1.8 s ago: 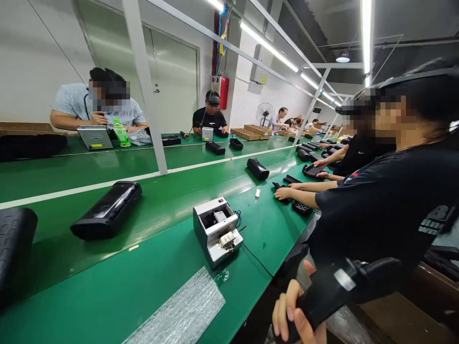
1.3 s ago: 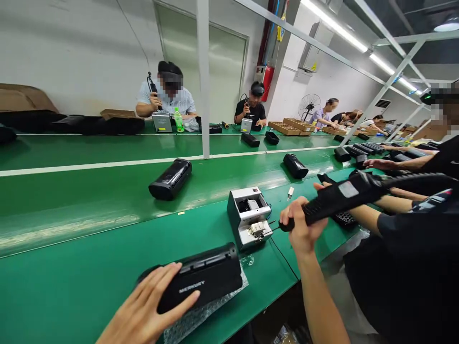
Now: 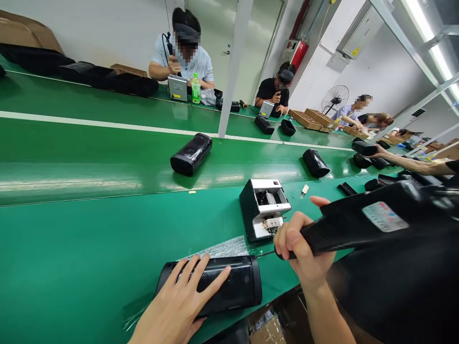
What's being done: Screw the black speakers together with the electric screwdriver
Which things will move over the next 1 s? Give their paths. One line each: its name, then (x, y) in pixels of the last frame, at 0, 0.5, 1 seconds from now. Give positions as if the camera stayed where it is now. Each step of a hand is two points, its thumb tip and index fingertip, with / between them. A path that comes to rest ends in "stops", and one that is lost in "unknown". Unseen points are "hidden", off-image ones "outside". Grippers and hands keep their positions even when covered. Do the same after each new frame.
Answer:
black electric screwdriver: (359, 223) (404, 242) outside

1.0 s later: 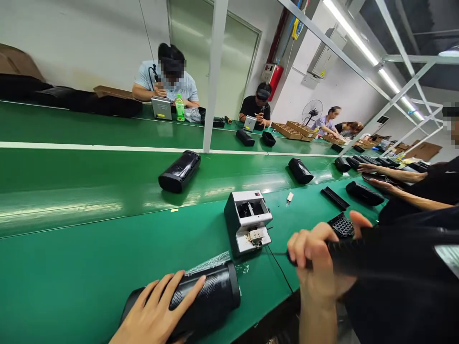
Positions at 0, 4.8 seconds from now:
black electric screwdriver: (387, 258) (305, 259)
right hand: (306, 235)/(328, 214) (284, 276)/(308, 199)

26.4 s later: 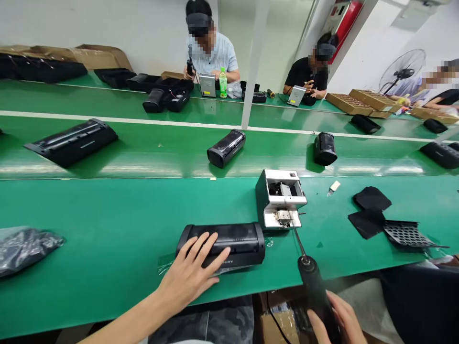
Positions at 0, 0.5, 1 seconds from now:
black oblong speaker: (221, 247) (219, 259) (219, 259)
black electric screwdriver: hidden (246, 319) (354, 329)
left hand: (210, 263)/(229, 250) (244, 341)/(252, 286) (266, 337)/(290, 312)

